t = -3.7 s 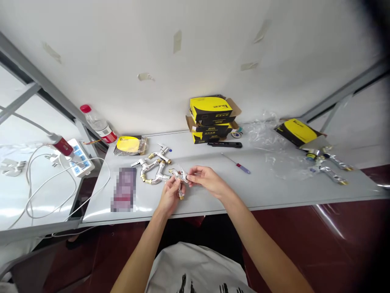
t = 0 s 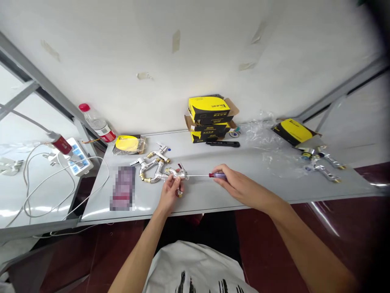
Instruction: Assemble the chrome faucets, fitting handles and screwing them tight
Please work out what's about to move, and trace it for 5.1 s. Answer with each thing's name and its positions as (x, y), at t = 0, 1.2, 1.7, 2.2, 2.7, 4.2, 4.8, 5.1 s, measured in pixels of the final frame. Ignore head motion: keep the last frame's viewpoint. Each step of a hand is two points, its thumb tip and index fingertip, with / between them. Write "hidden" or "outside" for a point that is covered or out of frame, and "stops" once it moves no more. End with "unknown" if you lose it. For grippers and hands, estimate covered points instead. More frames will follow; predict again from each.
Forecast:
right hand: (214, 177)/(211, 176) (217, 171)/(218, 180) (213, 178)/(212, 178) (216, 173)/(211, 175) (216, 173)/(212, 174) (215, 174)/(209, 175) (214, 172)/(217, 182) (219, 174)/(222, 187)

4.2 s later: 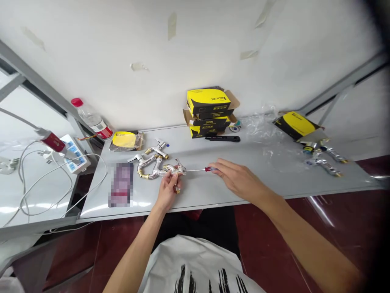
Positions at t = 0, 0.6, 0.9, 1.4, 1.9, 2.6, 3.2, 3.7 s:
chrome faucet: (177, 172) (177, 173) (178, 173) (171, 178) stops
red and blue screwdriver: (207, 169) (209, 171) (213, 175) hidden hidden hidden (212, 161) (212, 161)
small blue cap: (167, 145) (167, 145) (167, 145) (167, 145) (165, 145) (173, 156) (172, 179) (171, 181)
left hand: (178, 173)/(179, 173) (178, 175)/(179, 171) (180, 176)/(181, 170) (169, 181)/(172, 176) stops
right hand: (214, 170)/(208, 171) (213, 168)/(216, 178) (217, 170)/(221, 183) (189, 152)/(188, 150) (165, 145)/(167, 143) (172, 156)/(175, 156) (172, 179)/(175, 179) (171, 183)/(177, 179)

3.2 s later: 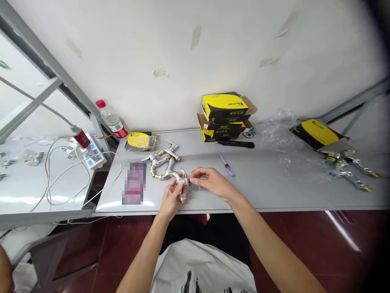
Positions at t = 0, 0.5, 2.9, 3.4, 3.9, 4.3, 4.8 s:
chrome faucet: (182, 181) (183, 182) (192, 161) stops

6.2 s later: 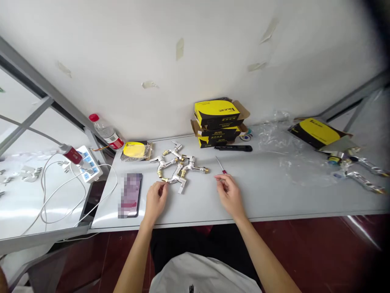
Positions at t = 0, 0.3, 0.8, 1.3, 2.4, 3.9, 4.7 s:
chrome faucet: (193, 166) (193, 166) (192, 165) (193, 167) (201, 158) stops
chrome faucet: (176, 177) (176, 177) (176, 177) (176, 177) (184, 181) (189, 180) (192, 179)
brass faucet nozzle: (165, 180) (165, 180) (165, 180) (164, 180) (173, 186) (175, 184) (171, 184)
left hand: (166, 184)/(169, 185) (166, 185)/(169, 186) (165, 186)/(168, 186) (165, 186)/(168, 185) (179, 187)/(179, 179) (174, 181)/(179, 186) (173, 184)/(176, 184)
right hand: (218, 180)/(214, 178) (217, 181)/(213, 180) (199, 167)/(201, 162) (202, 171)/(200, 169) (187, 190)/(186, 187) (189, 188)/(187, 188) (192, 186)/(191, 190)

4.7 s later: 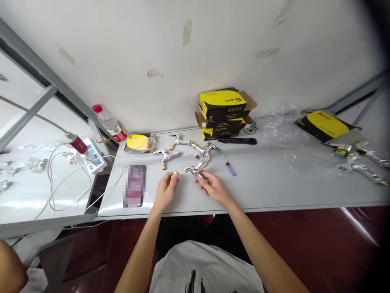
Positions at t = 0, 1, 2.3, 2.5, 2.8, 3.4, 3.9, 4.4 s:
chrome faucet: (196, 170) (169, 181) stops
black utility knife: (238, 141) (232, 141) (198, 178) (197, 179) (197, 180) (195, 184) (224, 166) (215, 165)
small blue cap: hidden (175, 176) (177, 179) (179, 180) (178, 179) (179, 176) (190, 174) (201, 171)
left hand: (177, 174)/(180, 176) (168, 177)/(171, 180) (171, 179)/(171, 180) stops
right hand: (196, 177)/(195, 181) (237, 143)/(234, 138) (206, 183)/(198, 175) (208, 185)/(200, 176) (205, 187)/(199, 179) (199, 192)/(198, 182) (232, 171)/(225, 161) (222, 170)/(218, 161)

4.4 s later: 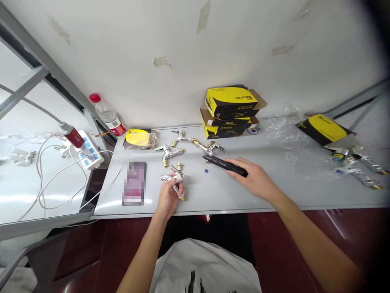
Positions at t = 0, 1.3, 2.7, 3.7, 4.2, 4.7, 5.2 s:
chrome faucet: (174, 180) (181, 178) (188, 175) (190, 177) (183, 170) (181, 170) (180, 173)
red and blue screwdriver: (227, 154) (240, 167) (202, 156) (202, 156) (202, 156) (202, 156) (198, 151)
black utility knife: (225, 165) (262, 166) stops
left hand: (175, 178)/(176, 177) (184, 178)/(183, 175) (188, 173)/(190, 169) (192, 172)/(191, 177) (188, 170)/(185, 167) (177, 176)/(180, 177) (177, 183)/(181, 185)
right hand: (228, 170)/(223, 160) (238, 170)/(235, 166) (199, 174)/(194, 173) (197, 173)/(197, 173) (210, 174)/(212, 162) (203, 168)/(206, 164) (196, 151)/(194, 150)

